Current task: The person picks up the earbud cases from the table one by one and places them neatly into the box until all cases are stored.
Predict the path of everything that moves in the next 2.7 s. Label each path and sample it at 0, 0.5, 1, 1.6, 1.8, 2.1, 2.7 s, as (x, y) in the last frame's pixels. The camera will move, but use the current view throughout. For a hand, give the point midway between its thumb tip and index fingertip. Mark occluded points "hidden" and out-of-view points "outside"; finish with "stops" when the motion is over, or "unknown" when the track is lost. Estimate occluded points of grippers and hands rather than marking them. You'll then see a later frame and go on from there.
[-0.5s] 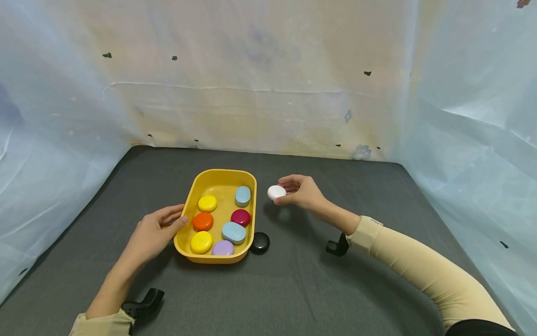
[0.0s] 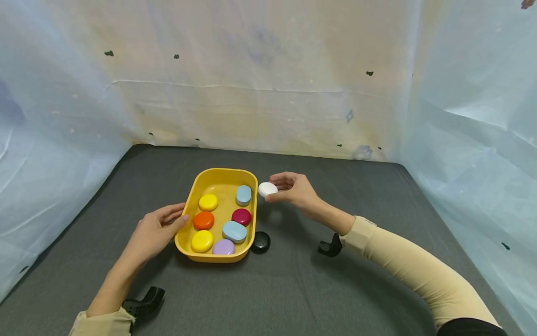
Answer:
white round earbud case: (268, 189) (257, 194) (247, 199) (241, 215) stops
right hand: (264, 189) (253, 195) (245, 199) (249, 197) (255, 195) (263, 203) unknown

